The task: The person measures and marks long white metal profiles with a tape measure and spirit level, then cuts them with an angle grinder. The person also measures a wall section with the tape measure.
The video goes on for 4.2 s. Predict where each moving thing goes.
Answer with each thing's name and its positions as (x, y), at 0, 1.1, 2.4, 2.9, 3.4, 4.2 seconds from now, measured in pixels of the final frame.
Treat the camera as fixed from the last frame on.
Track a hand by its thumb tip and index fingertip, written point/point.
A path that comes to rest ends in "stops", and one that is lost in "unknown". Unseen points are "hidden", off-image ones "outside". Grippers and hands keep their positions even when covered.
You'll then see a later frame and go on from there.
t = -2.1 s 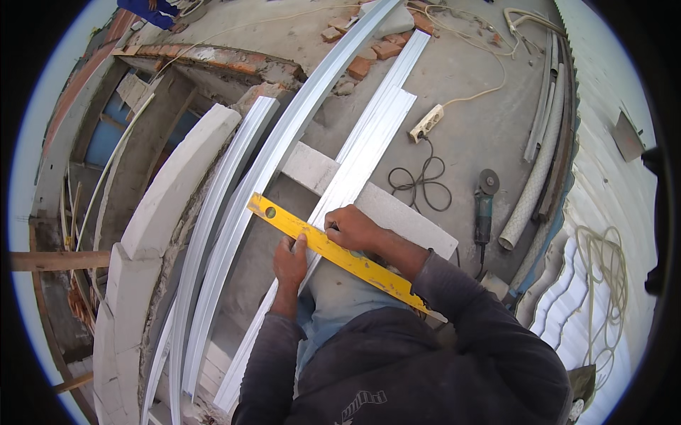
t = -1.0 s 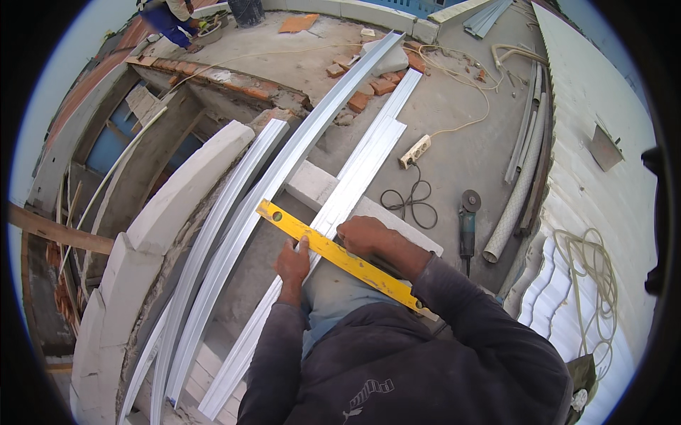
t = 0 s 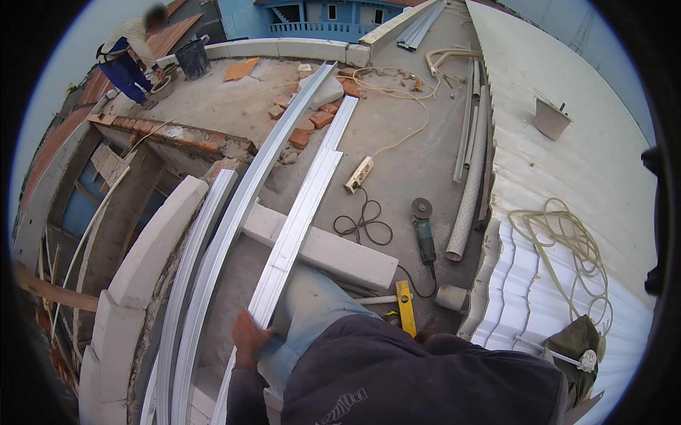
teal angle grinder: (425, 232) (423, 194) (353, 235) (351, 247) (350, 246) (345, 243)
white metal profile: (271, 282) (267, 294) (264, 303) (274, 292) (272, 296) (270, 301)
left hand: (272, 331)/(248, 317) (291, 297)/(259, 277) (296, 287)/(257, 272) (290, 291)/(269, 282) stops
right hand: (412, 349)/(414, 342) (415, 203)/(417, 199) (345, 250)/(347, 239) (344, 260)/(343, 246) (343, 260)/(343, 246) (338, 257)/(341, 245)

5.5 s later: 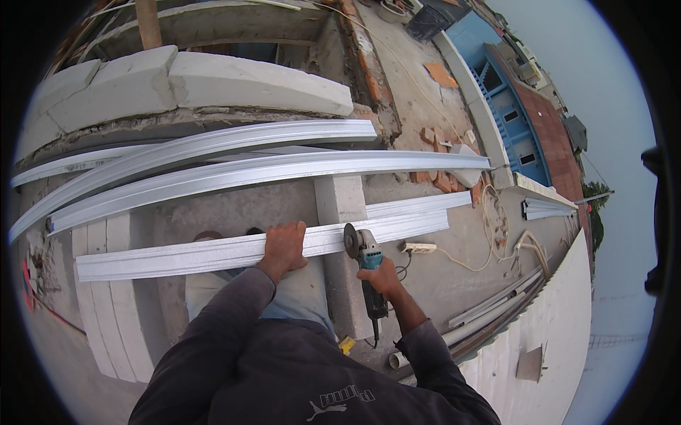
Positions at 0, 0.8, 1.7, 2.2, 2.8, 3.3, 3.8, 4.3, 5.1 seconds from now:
teal angle grinder: (370, 268) (371, 259) (371, 256) (372, 256) (371, 274) (376, 293) (372, 276) (371, 277) (374, 293)
white metal profile: (266, 248) (264, 249) (262, 250) (261, 250) (264, 248) (280, 239) (279, 236) (276, 236) (274, 238)
right hand: (359, 275)/(366, 268) (359, 266)/(365, 260) (360, 262)/(366, 257) (360, 265)/(366, 260) (359, 281)/(366, 275) (364, 297)/(370, 289) (361, 280)/(368, 271) (359, 283)/(366, 276) (363, 301)/(368, 292)

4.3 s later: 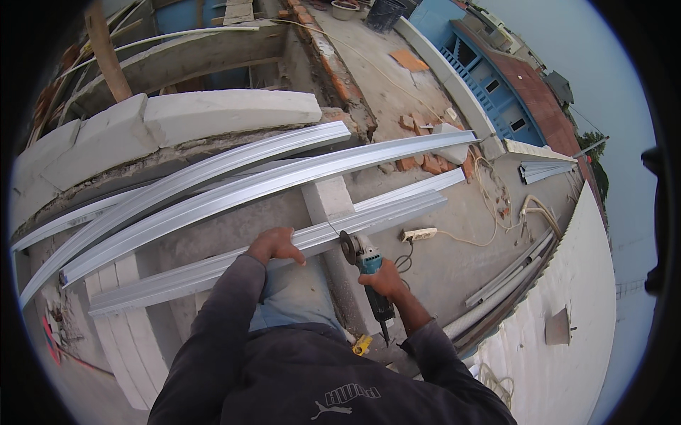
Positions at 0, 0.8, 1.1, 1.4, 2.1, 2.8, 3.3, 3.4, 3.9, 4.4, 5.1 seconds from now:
teal angle grinder: (371, 272) (378, 286) (389, 290) (384, 283) (379, 272) (377, 268) (379, 267) (378, 266) (381, 263) (381, 262) (393, 290)
white metal profile: (272, 250) (271, 251) (277, 257) (277, 255) (278, 261) (275, 264) (268, 268) (268, 269) (264, 270) (264, 269) (278, 264)
left hand: (300, 264)/(290, 240) (301, 264)/(291, 239) (296, 275)/(288, 240) (284, 276)/(277, 244) (287, 261)/(286, 256) (288, 259)/(287, 258) (291, 259)/(289, 258) (291, 259)/(290, 258) (292, 258)/(291, 258) (293, 258)/(292, 258) (288, 279)/(282, 256)
right hand: (361, 279)/(368, 271) (368, 296)/(372, 287) (377, 299)/(380, 292) (372, 289)/(376, 281) (369, 280)/(375, 268) (366, 276)/(373, 266) (368, 275)/(374, 266) (368, 276)/(375, 266) (370, 273)/(375, 263) (370, 273)/(375, 264) (382, 299)/(385, 291)

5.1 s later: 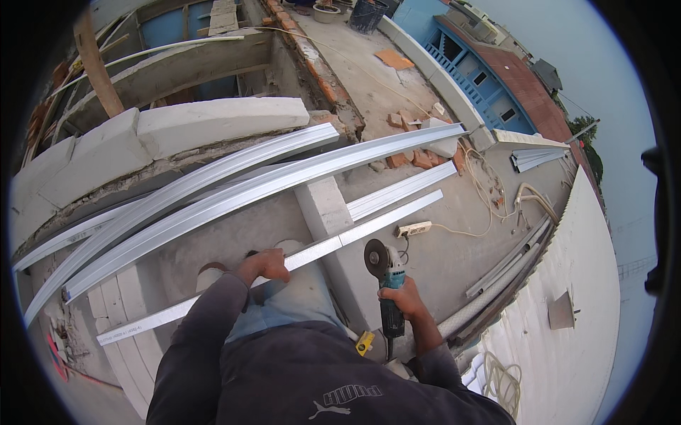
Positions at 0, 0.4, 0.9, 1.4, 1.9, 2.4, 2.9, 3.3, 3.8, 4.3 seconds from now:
teal angle grinder: (390, 285) (376, 276) (369, 280) (370, 280) (368, 275) (369, 275) (370, 271) (370, 265) (367, 261) (368, 255)
white metal profile: (277, 267) (279, 264) (282, 258) (281, 259) (279, 258) (270, 262) (265, 265) (260, 267) stops
left hand: (287, 281)/(280, 258) (280, 269)/(278, 247) (276, 265)/(276, 245) (276, 264)/(275, 244) (279, 262)/(277, 245) (282, 261)/(279, 244) stops
right hand: (381, 293)/(383, 285) (366, 284)/(371, 273) (360, 287)/(366, 276) (360, 288)/(367, 276) (357, 282)/(365, 274) (360, 282)/(367, 274) (360, 278)/(366, 269) (359, 273)/(366, 267) (359, 270)/(364, 263) (358, 264)/(364, 258)

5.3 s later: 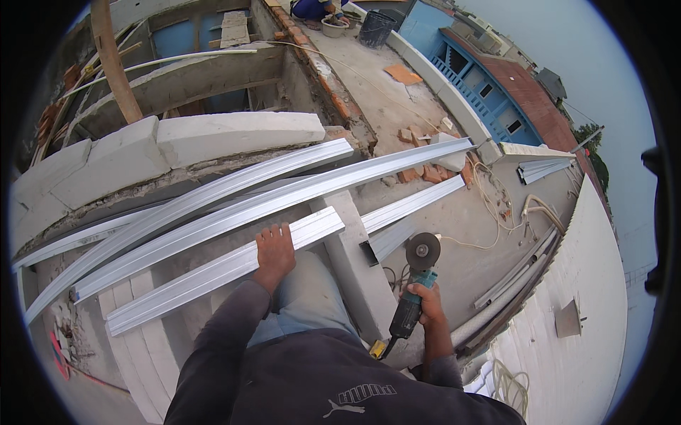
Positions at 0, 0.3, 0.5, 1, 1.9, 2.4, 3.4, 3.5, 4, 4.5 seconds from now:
teal angle grinder: (416, 285) (421, 299) (427, 297) (426, 300) (426, 321) (421, 329) (433, 334) stops
white metal profile: (226, 269) (242, 265) (247, 268) (279, 260) (243, 252) (234, 251) (246, 256) (250, 255) (251, 260) (274, 237)
short metal profile offcut: (390, 240) (390, 240) (390, 240) (390, 240) (390, 240) (390, 240) (387, 234) (394, 229) (392, 228) (472, 283)
left hand: (286, 249)/(284, 226) (304, 245)/(301, 218) (323, 258)/(310, 227) (375, 332)/(360, 330) (203, 292)/(185, 255) (185, 304)/(172, 269) (200, 302)/(183, 271) (200, 303)/(183, 272) (202, 309)/(188, 283) (206, 294)/(188, 263)
right hand: (410, 287)/(410, 281) (413, 300)/(414, 294) (420, 296)/(419, 292) (415, 288)/(413, 287) (424, 316)/(419, 316) (423, 327)/(418, 327) (384, 236)/(376, 240) (390, 234)/(386, 235) (393, 233)/(389, 234) (468, 291)/(466, 291)

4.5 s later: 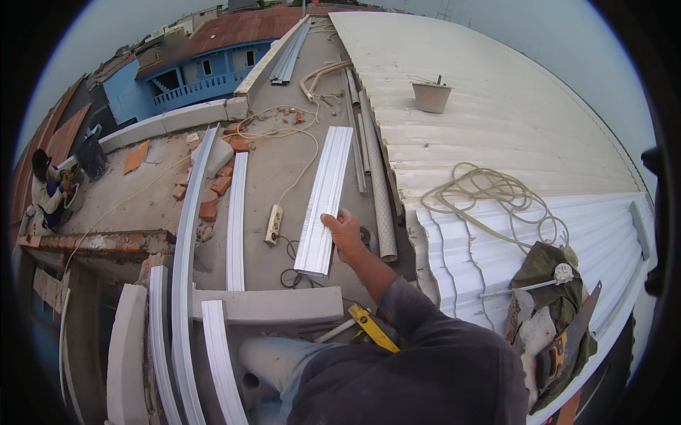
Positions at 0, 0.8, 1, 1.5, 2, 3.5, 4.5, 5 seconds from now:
white metal profile: (221, 367) (216, 368) (220, 374) (226, 297) (237, 244) (223, 236) stops
short metal profile offcut: (325, 202) (449, 136) (439, 137) stops
long silver metal profile: (183, 266) (183, 266) (183, 266) (183, 266) (183, 266) (183, 266) outside (223, 357)
left hand: outside outside outside (257, 359)/(227, 362) (226, 310)/(209, 307) (275, 413)/outside outside outside
right hand: (323, 217)/(326, 216) (422, 128)/(422, 138) (343, 192)/(341, 194) (265, 392)/(252, 378) (244, 262)/(245, 252) (186, 358)/(160, 365) (230, 406)/(220, 408) (271, 389)/(257, 383)

